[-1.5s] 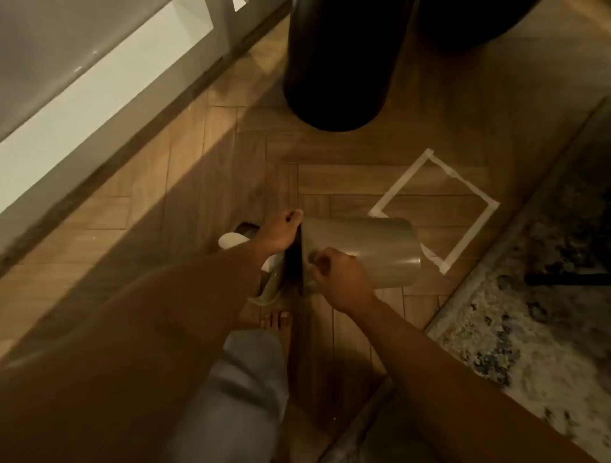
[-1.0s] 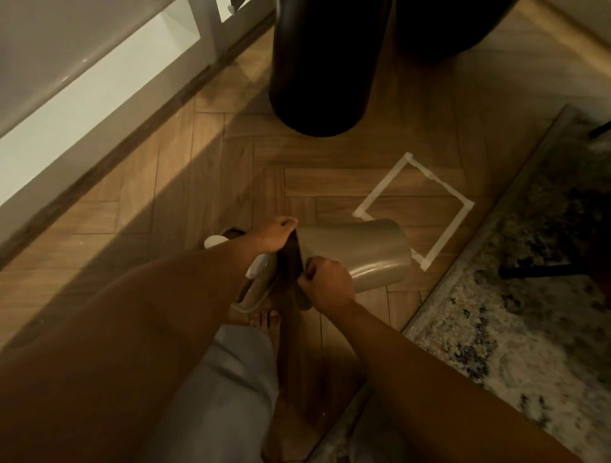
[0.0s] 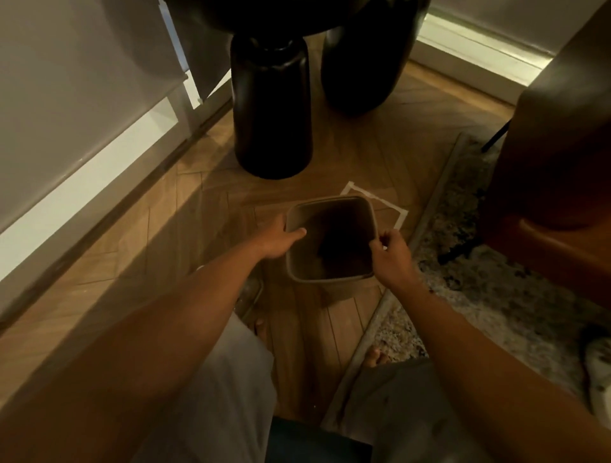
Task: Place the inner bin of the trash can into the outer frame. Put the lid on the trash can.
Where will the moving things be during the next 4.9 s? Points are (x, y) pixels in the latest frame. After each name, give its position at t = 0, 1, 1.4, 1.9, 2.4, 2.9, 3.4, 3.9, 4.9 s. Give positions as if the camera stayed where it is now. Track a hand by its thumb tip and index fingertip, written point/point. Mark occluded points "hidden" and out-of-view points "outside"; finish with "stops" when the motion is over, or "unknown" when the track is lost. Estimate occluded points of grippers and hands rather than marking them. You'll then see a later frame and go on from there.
beige plastic trash bin: (331, 240) (350, 260) (359, 258) (355, 261) (345, 269) stops
beige lid with white swing flap: (239, 289) (239, 289) (239, 289) (239, 289) (239, 289) (212, 281) (202, 284) (196, 255) (348, 215)
left hand: (305, 227)/(297, 218) (319, 282)/(317, 223) (326, 279)/(330, 224) (322, 280)/(330, 235) (258, 239)/(247, 241) (202, 267)/(199, 271) (184, 272)/(187, 273) (181, 236)/(171, 231) (319, 195)/(311, 187)
right hand: (373, 238)/(372, 235) (364, 288)/(377, 252) (367, 298)/(384, 252) (368, 289)/(373, 255) (312, 229)/(315, 215) (236, 270)/(242, 264) (219, 281)/(224, 276) (232, 226)/(228, 223) (372, 204)/(382, 193)

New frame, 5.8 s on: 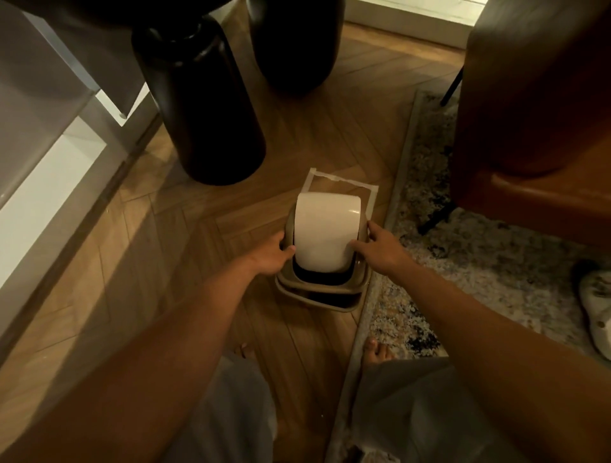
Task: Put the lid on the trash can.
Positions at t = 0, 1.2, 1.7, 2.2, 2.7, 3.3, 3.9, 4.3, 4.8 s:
beige plastic trash bin: (321, 291) (321, 291) (321, 291) (322, 291) (322, 285) (326, 279) (331, 260) (332, 249) (336, 230)
beige lid with white swing flap: (326, 240) (329, 257) (332, 262) (329, 255) (330, 246) (334, 237) (342, 217) (342, 201) (350, 179)
left hand: (297, 244)/(294, 232) (297, 265)/(290, 233) (301, 272)/(295, 236) (300, 284)/(288, 243) (301, 279)/(287, 234) (302, 282)/(290, 233) (308, 264)/(294, 218) (310, 251)/(295, 210) (313, 232)/(301, 200)
right hand: (351, 240)/(359, 221) (346, 282)/(370, 233) (350, 296)/(367, 245) (346, 305)/(366, 249) (345, 297)/(364, 241) (344, 293)/(369, 240) (347, 276)/(375, 222) (352, 261)/(372, 219) (355, 242)/(377, 200)

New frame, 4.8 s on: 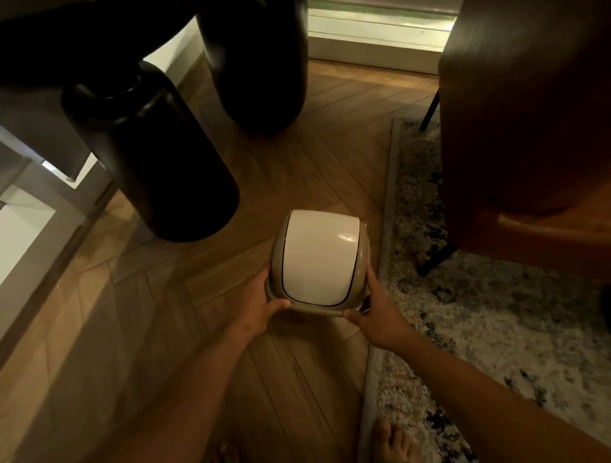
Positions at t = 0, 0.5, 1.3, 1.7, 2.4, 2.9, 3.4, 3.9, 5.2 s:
beige plastic trash bin: (318, 304) (326, 282) (328, 250) (326, 237) (324, 256) (326, 245) stops
beige lid with white swing flap: (320, 261) (332, 239) (335, 197) (329, 181) (328, 203) (330, 193) stops
left hand: (291, 303)/(274, 263) (300, 277)/(287, 240) (306, 231)/(293, 203) (301, 214)/(292, 194) (299, 240)/(285, 214) (302, 227)/(289, 203) (303, 223)/(290, 198) (305, 226)/(290, 196) (301, 227)/(281, 181)
right hand: (343, 313)/(364, 256) (354, 291)/(375, 244) (355, 242)/(378, 203) (348, 222)/(370, 186) (349, 248)/(373, 206) (349, 235)/(375, 198) (352, 232)/(376, 194) (347, 235)/(362, 202) (348, 232)/(375, 178)

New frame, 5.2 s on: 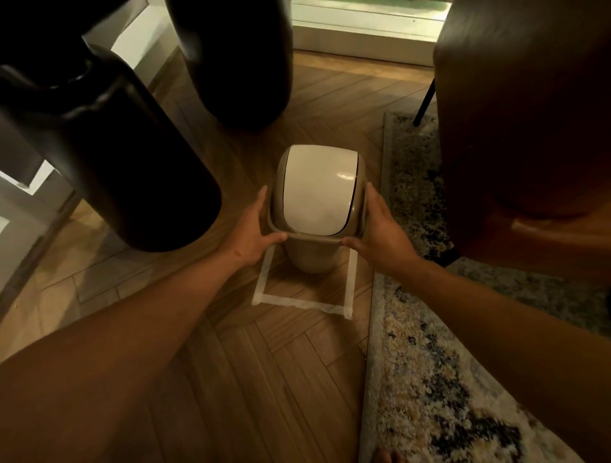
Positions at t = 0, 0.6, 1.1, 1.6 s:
right hand: (340, 242)/(370, 179) (339, 243)/(364, 182) (337, 241)/(362, 180) (340, 243)/(357, 185)

